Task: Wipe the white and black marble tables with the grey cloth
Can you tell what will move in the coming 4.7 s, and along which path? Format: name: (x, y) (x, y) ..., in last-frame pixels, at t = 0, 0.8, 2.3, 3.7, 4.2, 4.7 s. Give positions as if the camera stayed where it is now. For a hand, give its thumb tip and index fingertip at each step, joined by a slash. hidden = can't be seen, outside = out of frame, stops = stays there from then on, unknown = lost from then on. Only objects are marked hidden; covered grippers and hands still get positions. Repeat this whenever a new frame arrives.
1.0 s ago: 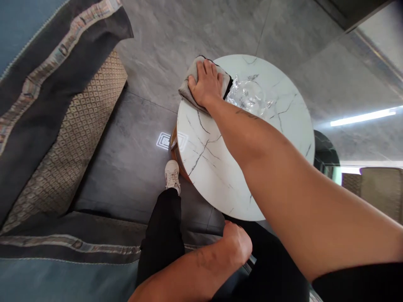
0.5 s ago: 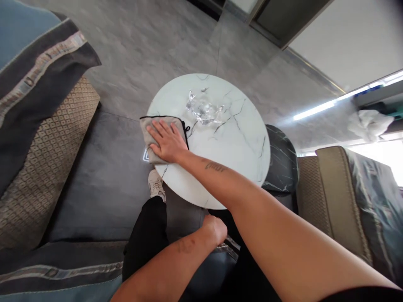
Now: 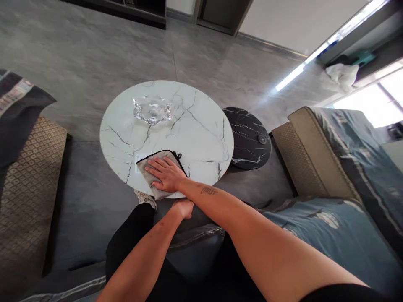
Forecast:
grey cloth with black trim: (161, 174) (220, 165) (158, 177) (208, 99) (217, 110) (221, 159)
left hand: (191, 215)/(193, 206) (204, 229)/(210, 213) (175, 171)/(159, 162) (222, 99)/(212, 93) (231, 111)/(222, 102) (232, 165)/(229, 151)
right hand: (153, 182)/(145, 167) (217, 170)/(217, 156) (273, 225)/(268, 224) (267, 232)/(262, 227) (267, 230)/(262, 225) (269, 226)/(264, 222)

